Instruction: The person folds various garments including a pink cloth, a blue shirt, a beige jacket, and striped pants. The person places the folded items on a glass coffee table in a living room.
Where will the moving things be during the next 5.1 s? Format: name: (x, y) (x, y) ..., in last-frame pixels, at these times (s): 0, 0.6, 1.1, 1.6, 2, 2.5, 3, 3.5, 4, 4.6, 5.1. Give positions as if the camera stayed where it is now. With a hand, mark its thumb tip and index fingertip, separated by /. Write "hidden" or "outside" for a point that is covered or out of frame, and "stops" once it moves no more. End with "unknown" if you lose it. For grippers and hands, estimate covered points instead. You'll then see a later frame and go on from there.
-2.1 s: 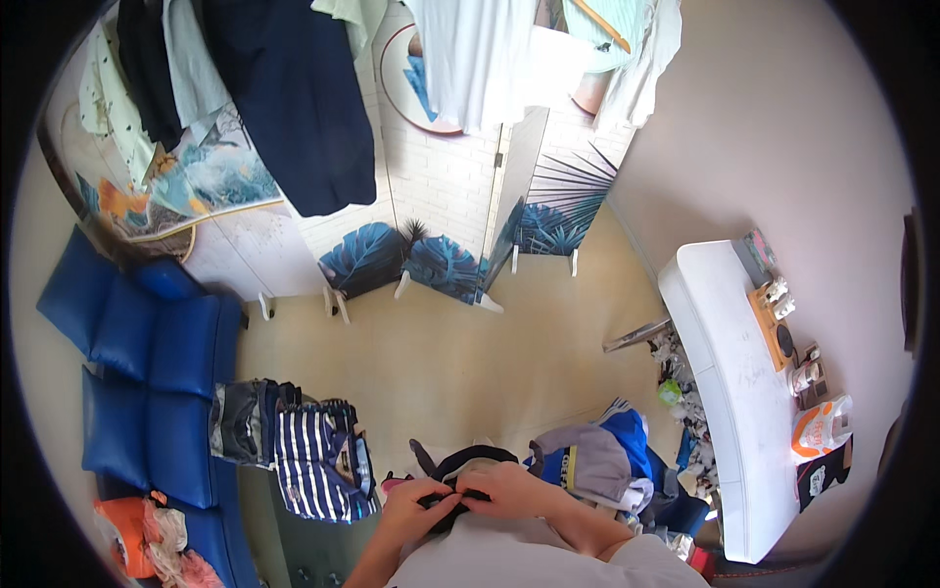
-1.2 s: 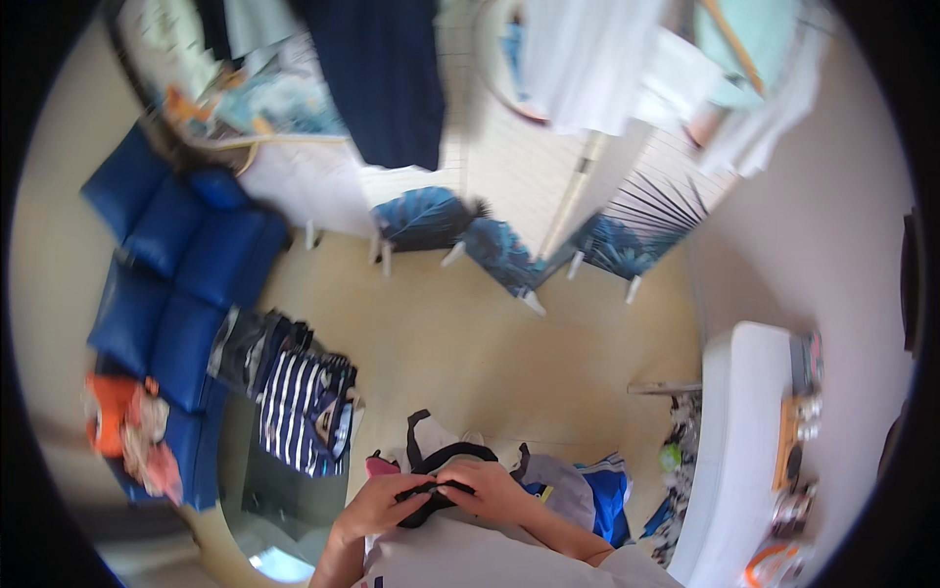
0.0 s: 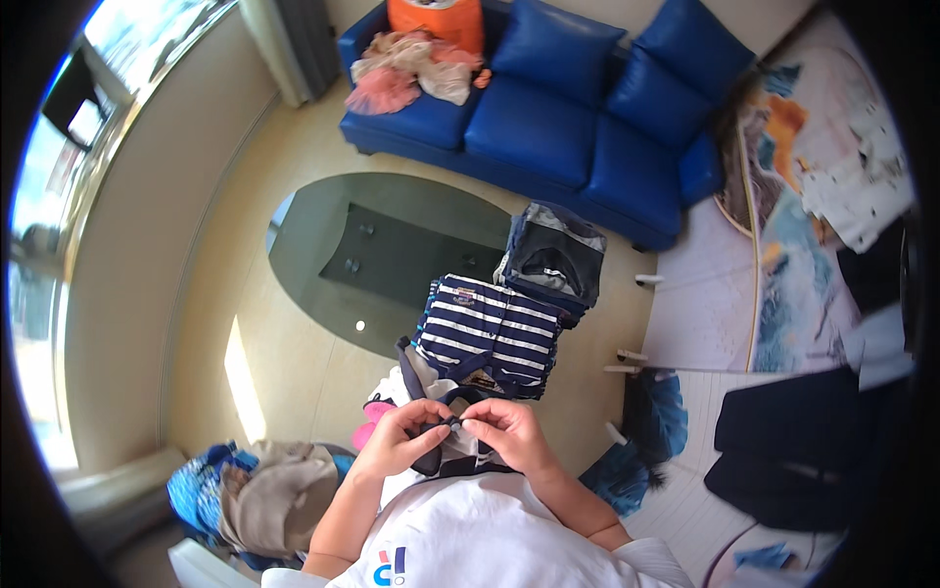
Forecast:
bunch of white, navy-trimmed and pink garments: (429, 415) (482, 489) (518, 541) (541, 518) (521, 503) (518, 517) (529, 515) (539, 518) (536, 523) (542, 523) (548, 522)
left hand: (446, 431)/(447, 416) (512, 504)/(504, 487) (545, 543)/(535, 538) (549, 537)/(542, 535) (536, 529)/(528, 534) (535, 531)/(526, 533) (539, 533)/(534, 523) (553, 532)/(543, 530) (556, 538)/(546, 536) (560, 536)/(551, 530) (564, 529)/(556, 522)
right hand: (468, 425)/(462, 419) (508, 482)/(505, 481) (546, 550)/(545, 540) (548, 543)/(546, 528) (531, 531)/(532, 532) (531, 528)/(530, 532) (550, 514)/(542, 518) (563, 527)/(551, 523) (565, 532)/(550, 534) (570, 529)/(559, 528) (573, 525)/(565, 523)

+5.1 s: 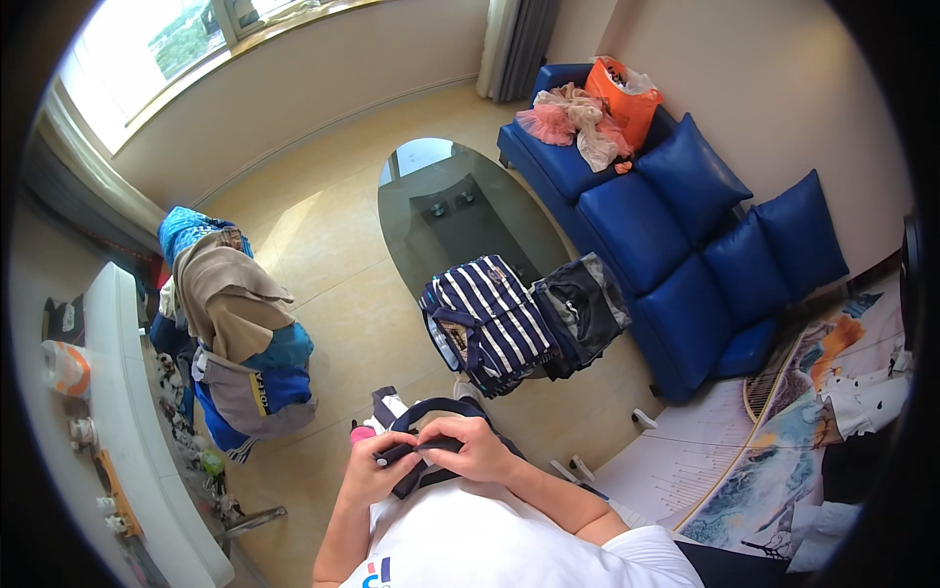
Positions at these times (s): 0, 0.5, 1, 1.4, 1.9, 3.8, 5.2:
left hand: (416, 458)/(417, 444) (418, 463)/(421, 443) (418, 450)/(416, 433) (427, 457)/(421, 444) (422, 454)/(414, 443) (419, 462)/(415, 452) (399, 428)/(402, 424)
right hand: (429, 451)/(425, 440) (435, 441)/(431, 435) (433, 445)/(431, 435) (427, 453)/(432, 441) (425, 447)/(428, 445) (437, 422)/(430, 421) (439, 421)/(435, 423)

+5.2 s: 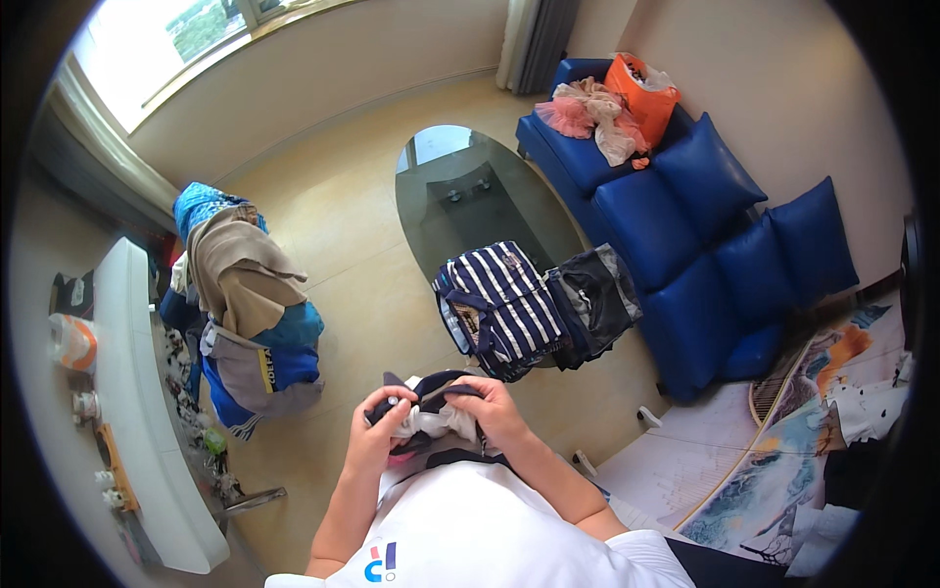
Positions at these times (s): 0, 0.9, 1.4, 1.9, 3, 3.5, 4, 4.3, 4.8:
bunch of white, navy-trimmed and pink garments: (430, 420) (432, 376) (302, 416) (204, 344) (403, 283) (367, 194) (349, 222) (343, 227) (328, 288)
navy and white striped cardigan: (499, 304) (499, 304) (499, 304) (499, 304) (501, 297) (439, 212) (406, 217) (401, 225) (404, 240)
left hand: (408, 402)/(411, 399) (409, 398)/(389, 382) (222, 454)/(253, 437) (160, 327)/(156, 324) (403, 292)/(408, 286) (393, 226)/(394, 195) (363, 254)/(363, 241) (367, 256)/(364, 249) (363, 263)/(373, 259)
right hand: (449, 397)/(444, 400) (501, 355)/(498, 353) (406, 344)/(396, 336) (389, 333)/(388, 333) (502, 312)/(511, 316) (394, 220)/(392, 230) (378, 251)/(380, 248) (375, 259)/(379, 256) (364, 254)/(368, 260)

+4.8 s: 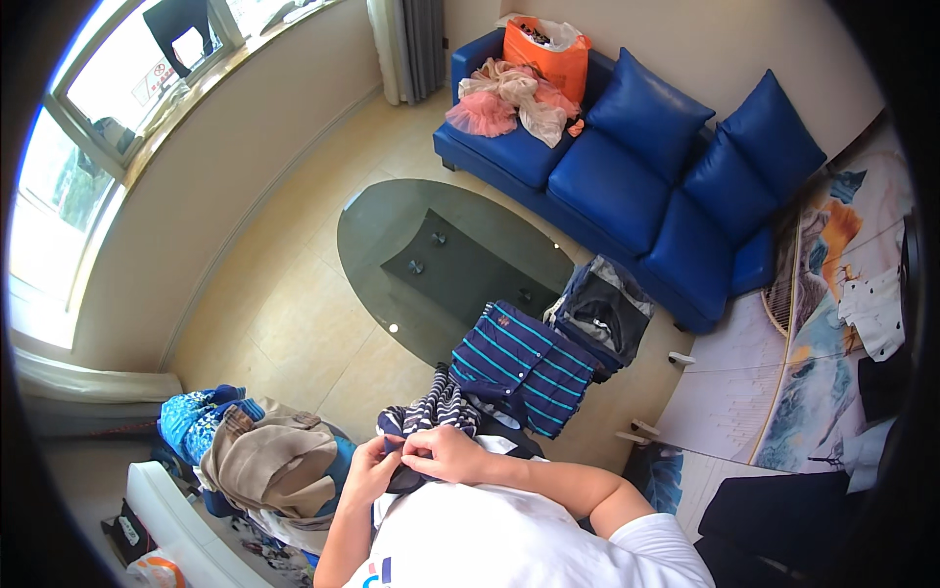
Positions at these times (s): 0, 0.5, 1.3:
bunch of white, navy-trimmed and pink garments: (389, 497) (376, 444) (375, 444)
right hand: (406, 459)/(410, 457) (414, 459)/(429, 453) (421, 449)/(425, 446)

